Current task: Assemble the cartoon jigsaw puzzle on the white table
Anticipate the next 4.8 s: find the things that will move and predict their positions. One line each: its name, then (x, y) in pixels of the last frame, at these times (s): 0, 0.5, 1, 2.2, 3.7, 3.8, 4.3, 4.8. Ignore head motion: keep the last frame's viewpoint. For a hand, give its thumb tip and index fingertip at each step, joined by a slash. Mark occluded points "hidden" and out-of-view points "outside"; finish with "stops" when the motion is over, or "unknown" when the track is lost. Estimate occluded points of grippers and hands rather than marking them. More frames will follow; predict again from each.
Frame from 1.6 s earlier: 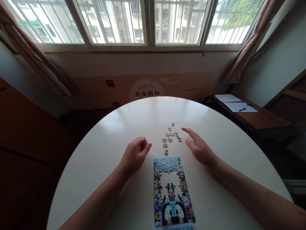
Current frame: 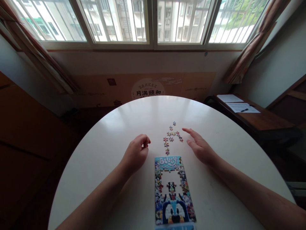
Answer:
small multicolored jigsaw piece: (166, 144) (166, 144) (166, 144) (167, 146) (156, 154) (156, 154) (157, 152) (172, 165)
left hand: (144, 149)/(144, 149) (143, 150)/(146, 149) (144, 152)/(147, 155) (163, 152)/(168, 146) (155, 154)/(155, 154) (155, 155)/(155, 154) (155, 152)/(155, 153) (171, 165)/(170, 164)
right hand: (188, 140)/(182, 130) (188, 140)/(181, 132) (187, 141)/(180, 134) (187, 140)/(180, 133) (191, 145)/(184, 144) (190, 146)/(183, 145) (183, 156)/(176, 157) (178, 170)/(172, 163)

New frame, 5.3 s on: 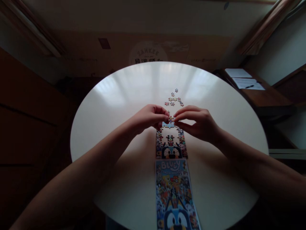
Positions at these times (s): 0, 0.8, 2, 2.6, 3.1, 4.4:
small multicolored jigsaw piece: (172, 119) (174, 127) (169, 132) (171, 133) stops
left hand: (170, 122)/(169, 121) (164, 123)/(162, 122) (163, 132)/(164, 133) (168, 132)/(164, 133) (168, 133)/(164, 132) (171, 133)/(163, 132)
right hand: (176, 126)/(173, 126) (177, 130)/(175, 130) (174, 136)/(171, 138) (178, 137)/(176, 140) (177, 138)/(178, 143) (178, 138)/(179, 141)

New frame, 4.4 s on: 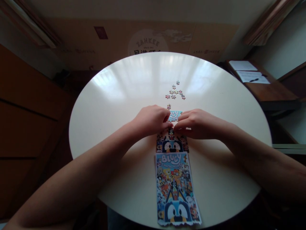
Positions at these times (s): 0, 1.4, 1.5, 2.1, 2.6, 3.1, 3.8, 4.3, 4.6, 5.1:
small multicolored jigsaw piece: (181, 92) (181, 92) (181, 92) (181, 92) (181, 92) (181, 92) (181, 92) (188, 91) (189, 92) (194, 95)
left hand: (171, 125)/(163, 124) (144, 92)/(142, 95) (143, 91)/(140, 94) (138, 89)/(135, 91) (134, 89)/(132, 93) (142, 95)/(142, 95) (143, 96)/(142, 96) (144, 98)/(143, 96) (145, 100)/(143, 96) (148, 97)/(148, 97)
right hand: (179, 131)/(179, 134) (188, 96)/(185, 97) (186, 96)/(184, 97) (185, 96)/(182, 98) (193, 89)/(189, 90) (190, 93)/(182, 85) (187, 91)/(176, 87) (190, 93)/(190, 93) (192, 93)/(190, 94) (196, 97)/(198, 99)

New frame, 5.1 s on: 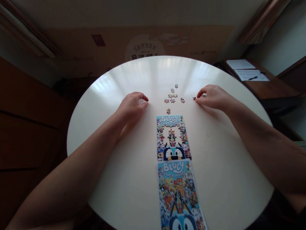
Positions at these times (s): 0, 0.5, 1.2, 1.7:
small multicolored jigsaw piece: (195, 98) (181, 109) (169, 125) (169, 127)
left hand: (147, 103)/(148, 103) (162, 107)/(162, 110) (165, 127)/(169, 128) (162, 126)/(171, 131)
right hand: (197, 100)/(198, 101) (184, 111)/(184, 110) (174, 127)/(172, 129) (174, 127)/(171, 131)

